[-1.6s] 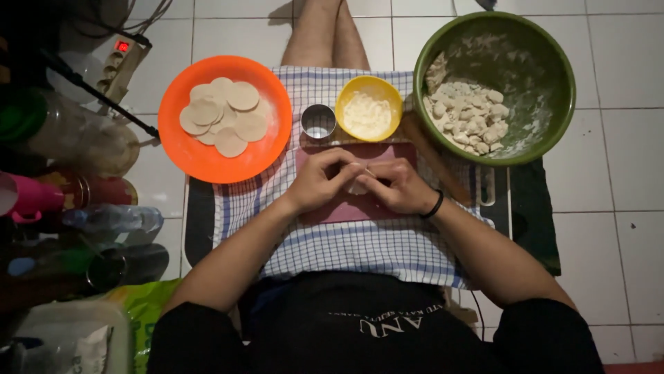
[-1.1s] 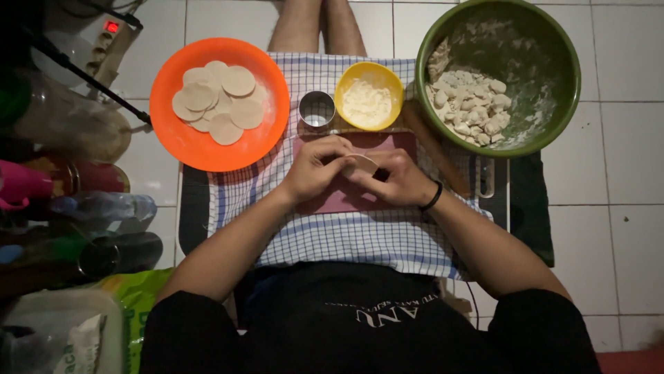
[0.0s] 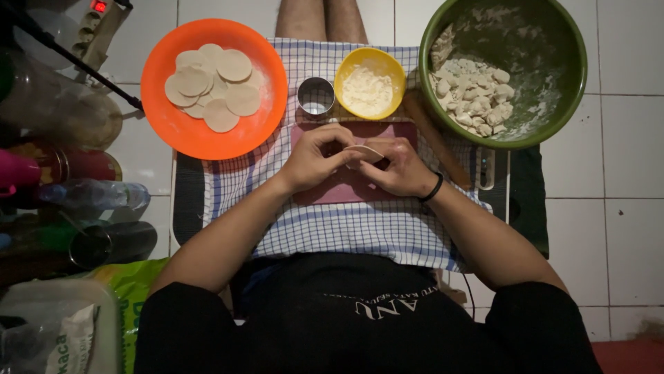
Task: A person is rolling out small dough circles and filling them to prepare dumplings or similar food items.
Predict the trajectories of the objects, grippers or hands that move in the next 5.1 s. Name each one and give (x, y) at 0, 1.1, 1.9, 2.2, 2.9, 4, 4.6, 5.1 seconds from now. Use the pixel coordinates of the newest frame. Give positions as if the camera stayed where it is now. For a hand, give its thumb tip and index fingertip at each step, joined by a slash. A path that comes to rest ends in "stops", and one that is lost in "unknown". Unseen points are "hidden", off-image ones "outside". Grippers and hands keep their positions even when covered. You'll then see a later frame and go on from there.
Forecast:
right hand: (355, 160)/(357, 166) (354, 160)/(349, 160) (350, 161)/(362, 173) (352, 158)/(358, 169) (352, 166)/(363, 179) (361, 149)/(368, 175) (352, 165)/(366, 177) (357, 160)/(372, 180)

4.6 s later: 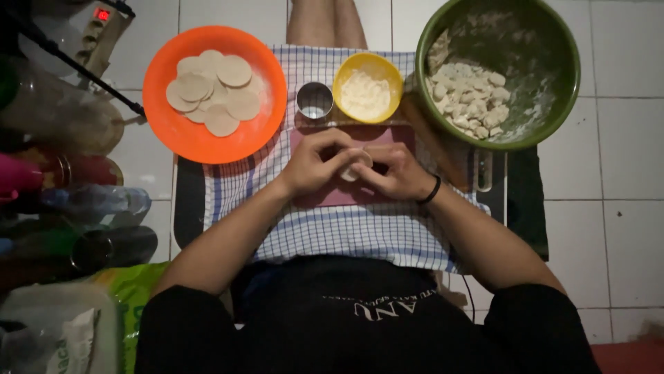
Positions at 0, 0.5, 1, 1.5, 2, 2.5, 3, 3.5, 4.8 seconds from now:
small flat dough circle: (356, 165) (354, 166) (356, 173) (364, 169) (364, 176) (365, 179) (367, 174) stops
left hand: (357, 154)/(357, 153) (356, 151)/(358, 155) (359, 159)/(359, 147) (367, 186)/(364, 150) (363, 193)/(364, 156) (370, 197)/(378, 172) (377, 190)/(381, 170) (376, 217)/(377, 173) (379, 222)/(383, 173)
right hand: (353, 167)/(366, 178) (357, 162)/(373, 181) (425, 131)/(401, 144) (441, 180)/(441, 174) (425, 193)/(422, 181) (401, 212)/(406, 183) (397, 217)/(412, 185) (397, 217)/(419, 182) (398, 217)/(418, 184)

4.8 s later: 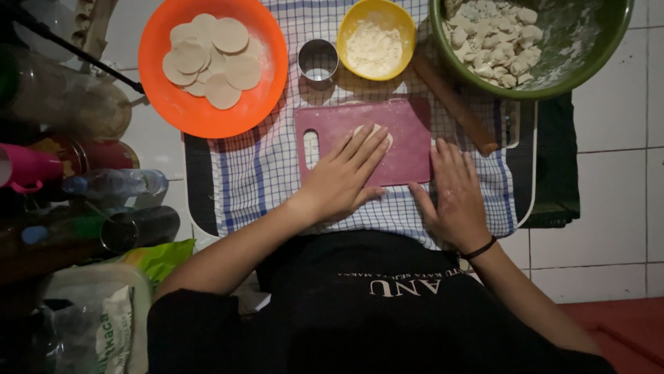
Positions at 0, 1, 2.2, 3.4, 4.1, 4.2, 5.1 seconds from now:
small flat dough circle: (373, 139) (373, 138) (373, 138) (373, 138) (372, 140) (371, 140) (343, 118)
left hand: (387, 193)/(390, 139) (382, 164)/(389, 129) (359, 150)/(363, 122) (376, 144)/(371, 117) (379, 156)/(374, 122) (383, 161)/(375, 120) (349, 118)/(349, 102)
right hand: (409, 186)/(432, 148) (411, 186)/(432, 148) (364, 101)/(362, 45) (424, 109)/(409, 101) (410, 117)/(401, 108) (407, 117)/(398, 108) (383, 137)/(379, 136)

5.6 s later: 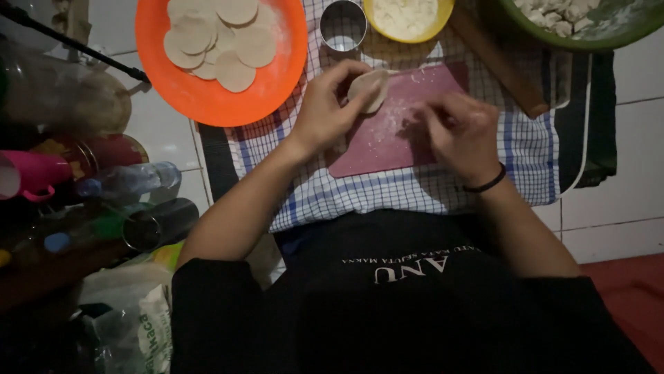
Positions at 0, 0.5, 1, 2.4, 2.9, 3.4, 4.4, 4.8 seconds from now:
right hand: (421, 106)/(423, 107) (367, 162)/(383, 99) (410, 52)/(400, 16) (410, 21)/(407, 13) (412, 3)/outside (413, 37)/(409, 37) (418, 127)/(412, 115) (360, 171)/(376, 107)

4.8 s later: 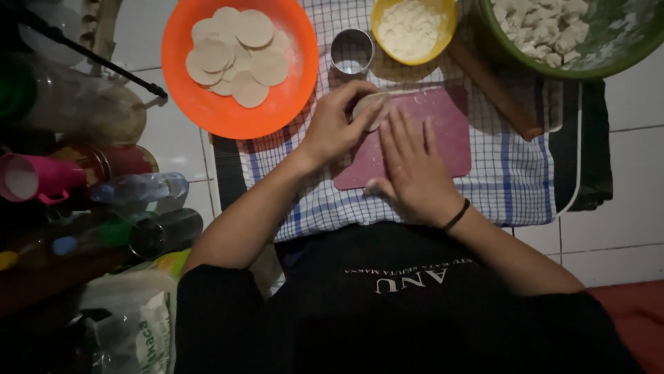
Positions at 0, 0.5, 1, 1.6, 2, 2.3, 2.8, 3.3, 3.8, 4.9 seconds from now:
small flat dough circle: (369, 111) (396, 136) (400, 139) stops
wooden rolling pin: (495, 88) (495, 88) (495, 88) (495, 88) (495, 88) (495, 88) (495, 88) (495, 88) (493, 85) (449, 114)
left hand: (383, 106)/(383, 92) (397, 133)/(395, 124) (393, 124)/(396, 114) (399, 152)/(400, 121) (399, 154)/(402, 122) (402, 155)/(403, 122) (400, 153)/(401, 123) (394, 159)/(398, 127) (410, 156)/(412, 123) (396, 120)/(396, 99)
right hand: (366, 181)/(381, 122) (400, 150)/(405, 125) (413, 136)/(417, 129) (427, 75)/(417, 56) (418, 82)/(414, 65) (427, 127)/(429, 116) (424, 159)/(440, 122) (503, 130)/(508, 126) (503, 127)/(507, 120) (485, 151)/(470, 112)

